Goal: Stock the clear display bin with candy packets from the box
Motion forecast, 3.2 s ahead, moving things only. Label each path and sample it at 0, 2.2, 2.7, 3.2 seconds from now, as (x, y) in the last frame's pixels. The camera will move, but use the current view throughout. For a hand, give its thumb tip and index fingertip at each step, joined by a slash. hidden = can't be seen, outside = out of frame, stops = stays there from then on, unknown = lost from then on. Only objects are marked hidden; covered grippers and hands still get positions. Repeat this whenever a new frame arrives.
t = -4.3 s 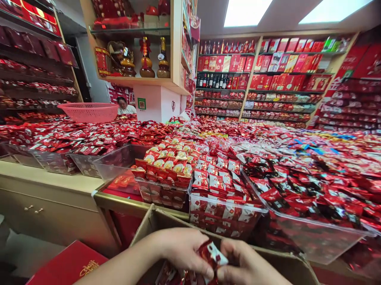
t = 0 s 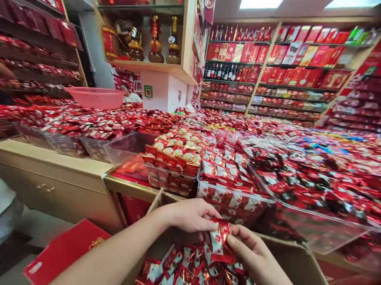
red and white candy packet: (221, 241) (254, 178) (262, 182) (261, 183)
left hand: (223, 230)/(227, 232) (257, 176)/(252, 172) (260, 182)/(256, 178) (256, 182)/(257, 185)

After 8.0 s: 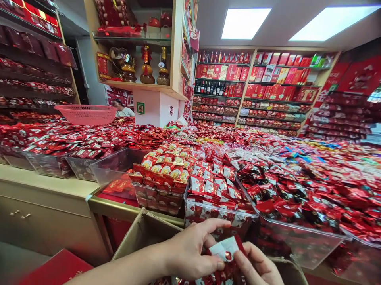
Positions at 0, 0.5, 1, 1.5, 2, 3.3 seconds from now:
red and white candy packet: (227, 252) (244, 204) (225, 168) (216, 159) hidden hidden
left hand: (223, 269)/(229, 226) (200, 190)/(207, 189) (194, 188)/(197, 192) (194, 184)/(202, 183) stops

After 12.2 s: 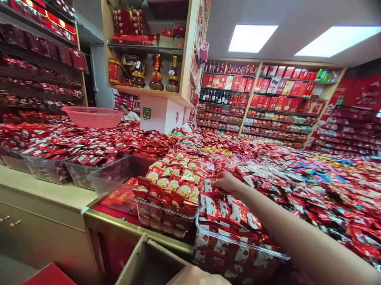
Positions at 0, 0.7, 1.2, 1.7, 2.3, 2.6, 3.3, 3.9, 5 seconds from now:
red and white candy packet: hidden hidden hidden outside (234, 278) (231, 277) (248, 199) (230, 200) hidden
right hand: (211, 179)/(212, 182) (221, 263)/(219, 272) unknown

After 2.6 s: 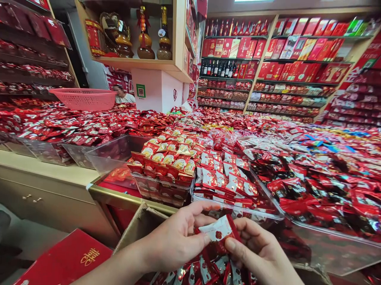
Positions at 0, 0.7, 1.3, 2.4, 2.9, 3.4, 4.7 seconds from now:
red and white candy packet: (219, 235) (242, 167) (225, 172) hidden hidden hidden hidden
red and white candy packet: hidden hidden hidden hidden hidden (215, 251) (237, 181)
left hand: (221, 239)/(222, 209) (211, 181)/(216, 181) (205, 175)/(209, 174) unknown
right hand: (228, 238)/(226, 235) (255, 169)/(250, 167) (225, 171)/(219, 168) unknown

